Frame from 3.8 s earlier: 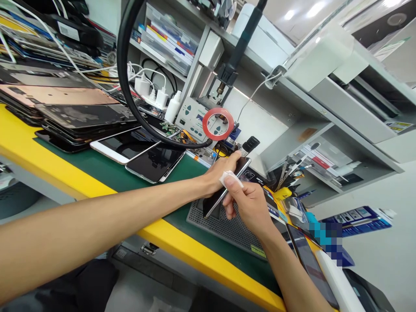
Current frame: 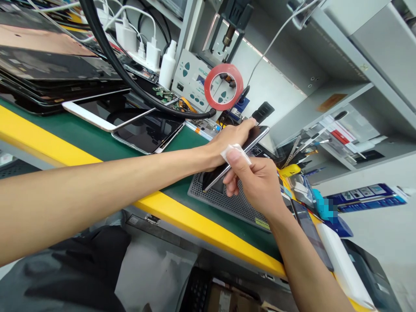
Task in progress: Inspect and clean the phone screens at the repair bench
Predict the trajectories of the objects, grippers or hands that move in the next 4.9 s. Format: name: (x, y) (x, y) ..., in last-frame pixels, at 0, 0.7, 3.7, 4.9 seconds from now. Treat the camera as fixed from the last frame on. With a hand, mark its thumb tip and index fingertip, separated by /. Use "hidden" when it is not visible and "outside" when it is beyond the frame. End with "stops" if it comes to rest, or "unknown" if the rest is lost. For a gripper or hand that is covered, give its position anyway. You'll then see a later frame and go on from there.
small white cleaning wipe: (233, 153) (234, 155) (240, 151) (267, 143)
left hand: (259, 118)/(247, 145) (259, 120)/(248, 144) (260, 122)/(243, 145) (260, 133)/(251, 139)
right hand: (227, 155)/(226, 185) (226, 158)/(223, 188) (244, 146)/(230, 179) (274, 134)/(268, 166)

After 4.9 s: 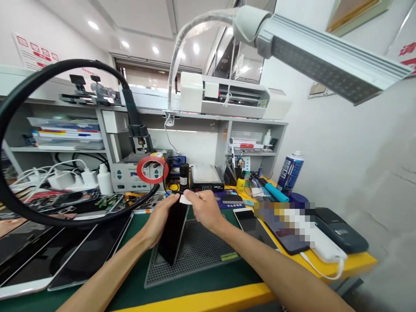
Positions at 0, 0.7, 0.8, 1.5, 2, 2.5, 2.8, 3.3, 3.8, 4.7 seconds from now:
black smartphone: (174, 230) (182, 237) (181, 238) (172, 209) (169, 203) (168, 206) (168, 205) (168, 207) (171, 211) (169, 207)
small white cleaning wipe: (185, 198) (186, 201) (188, 200) (176, 211) (174, 217) (169, 224) (178, 207) (209, 183) hidden hidden
left hand: (180, 194)/(183, 196) (191, 204)/(191, 207) (191, 203)/(191, 207) (168, 188)/(173, 193) (160, 183)/(178, 187) (160, 185)/(179, 187) (162, 187)/(178, 187) (161, 186)/(181, 192) (166, 187)/(186, 194) (157, 187)/(179, 193)
right hand: (185, 190)/(197, 211) (184, 195)/(199, 210) (184, 194)/(199, 210) (173, 206)/(186, 226) (169, 212)/(180, 222) (165, 219)/(180, 233) (178, 201)/(188, 225) (206, 182)/(209, 184) (203, 181)/(207, 191) (180, 199)/(172, 219)

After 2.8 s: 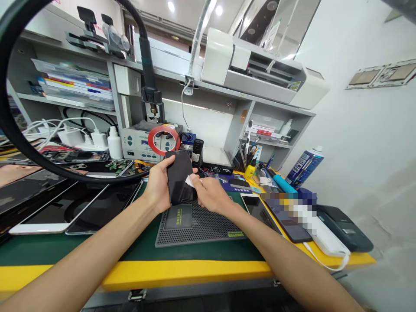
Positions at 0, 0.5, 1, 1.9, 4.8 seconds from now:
black smartphone: (180, 177) (180, 179) (183, 183) (181, 178) (193, 205)
small white cleaning wipe: (190, 180) (221, 163) hidden hidden hidden
left hand: (176, 158)/(191, 161) (175, 156)/(194, 166) (180, 158)/(199, 169) (170, 157)/(193, 167) unknown
right hand: (190, 174)/(198, 199) (218, 162)/(220, 164) (215, 161)/(217, 171) (194, 173)/(183, 191) (190, 191)/(178, 201)

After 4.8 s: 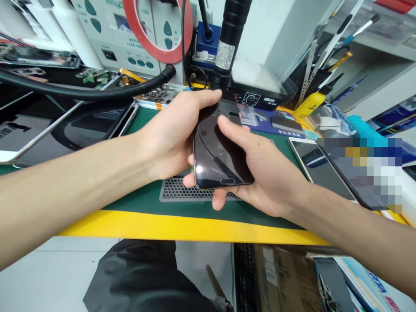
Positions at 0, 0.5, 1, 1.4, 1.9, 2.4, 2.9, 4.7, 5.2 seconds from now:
black smartphone: (221, 146) (220, 141) (219, 144) (221, 143) (221, 145) (220, 147) (216, 145) (214, 137) (215, 130)
right hand: (217, 119)/(193, 135) (225, 116)/(195, 133) (224, 120)/(190, 134) (226, 120)/(191, 132) (229, 120)/(193, 126) (227, 117)/(194, 128) (225, 116)/(193, 137) (227, 115)/(203, 156) (220, 112)/(187, 135)

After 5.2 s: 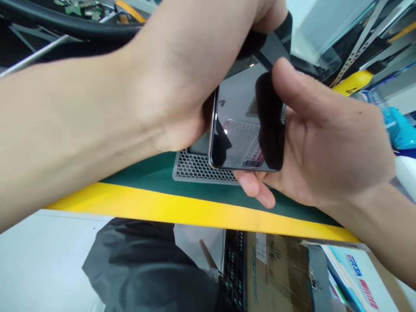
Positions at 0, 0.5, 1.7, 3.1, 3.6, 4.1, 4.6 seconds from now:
black smartphone: (250, 100) (250, 90) (250, 75) (253, 68) (258, 65) stops
left hand: (204, 66)/(238, 32) (188, 63)/(227, 50) unknown
right hand: (269, 68)/(222, 97) (278, 66)/(209, 105) (252, 89)/(243, 110) (225, 129)/(222, 110) (239, 133)/(235, 121) (253, 151)/(237, 135) (248, 145)/(235, 143)

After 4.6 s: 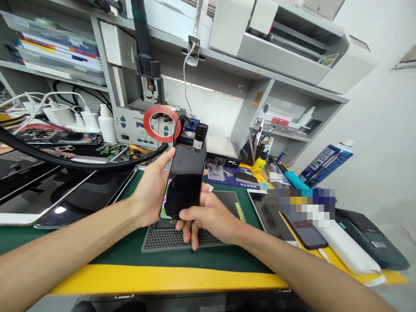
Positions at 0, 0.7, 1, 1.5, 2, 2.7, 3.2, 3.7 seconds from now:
right hand: (179, 218)/(180, 216) (179, 204)/(181, 211) (177, 206)/(180, 221) (186, 192)/(179, 217) (183, 193)/(179, 218) (172, 208)/(180, 222) stops

